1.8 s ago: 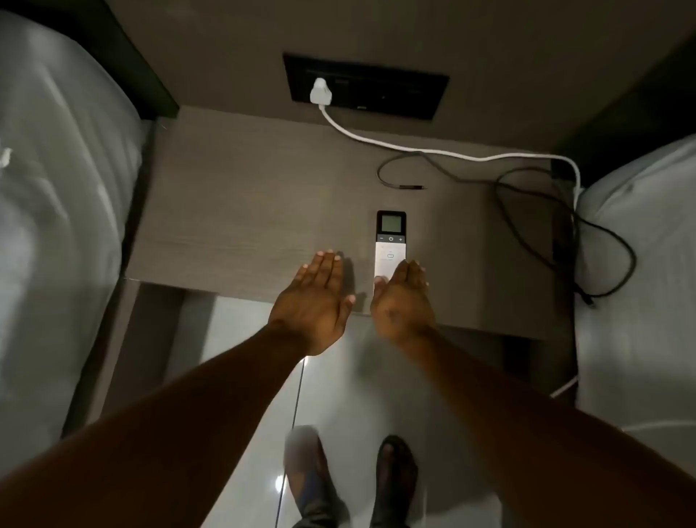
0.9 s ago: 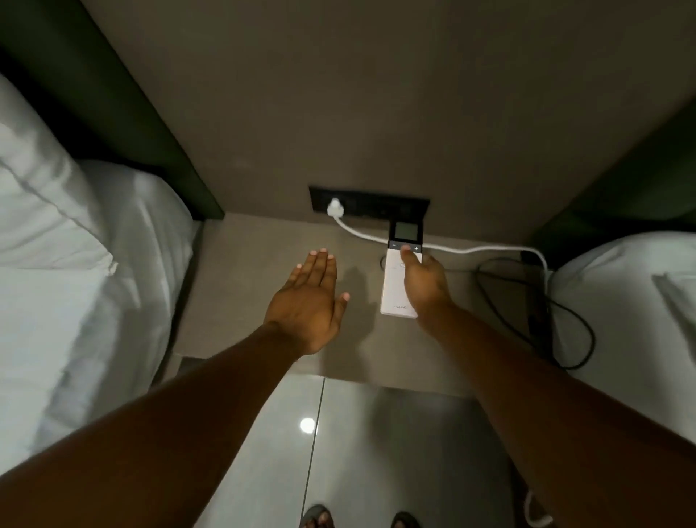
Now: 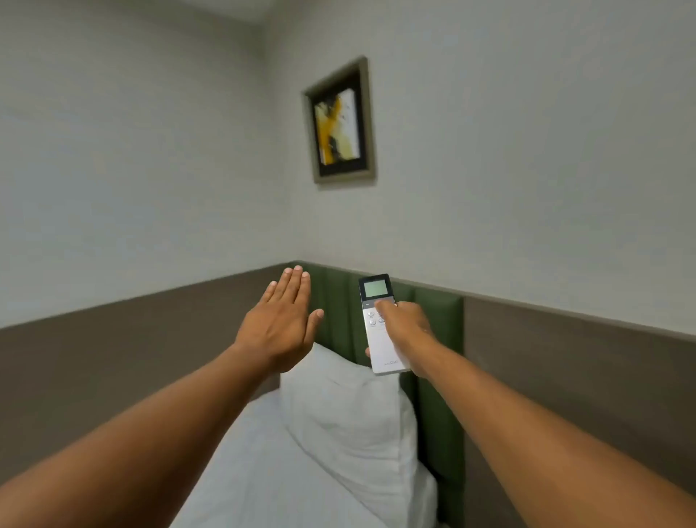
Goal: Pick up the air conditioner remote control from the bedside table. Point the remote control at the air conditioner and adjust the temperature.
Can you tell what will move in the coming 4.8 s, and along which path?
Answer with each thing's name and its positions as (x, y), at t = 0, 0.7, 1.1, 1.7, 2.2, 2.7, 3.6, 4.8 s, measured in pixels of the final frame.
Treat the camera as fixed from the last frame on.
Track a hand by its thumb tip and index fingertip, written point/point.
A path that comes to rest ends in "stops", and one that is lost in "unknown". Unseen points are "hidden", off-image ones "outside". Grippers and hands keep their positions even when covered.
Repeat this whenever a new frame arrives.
white air conditioner remote control: (384, 323) outside outside outside outside outside outside outside
left hand: (318, 306)/(303, 269) outside unknown
right hand: (379, 311)/(376, 322) outside outside outside outside outside outside outside

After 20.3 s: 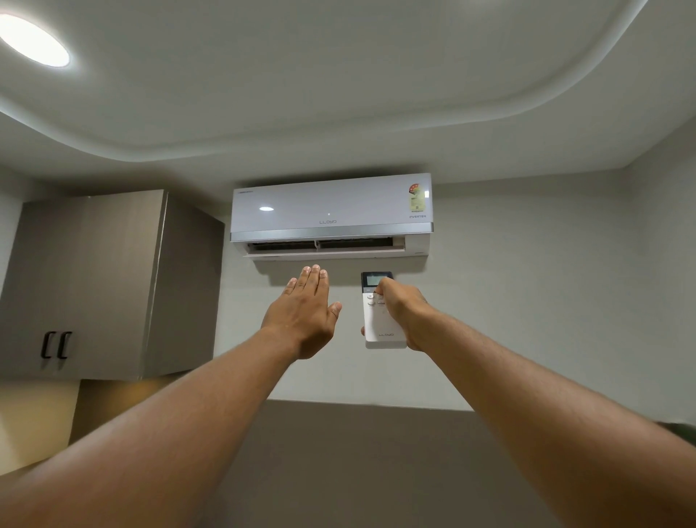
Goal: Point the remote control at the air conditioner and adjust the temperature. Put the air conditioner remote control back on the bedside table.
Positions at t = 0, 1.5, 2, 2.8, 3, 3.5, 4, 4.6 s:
white air conditioner remote control: (382, 309) (559, 335) outside hidden hidden hidden hidden hidden
left hand: (336, 301)/(322, 268) (510, 328)/(487, 289) outside unknown
right hand: (379, 298)/(376, 306) (553, 318)/(550, 329) outside unknown

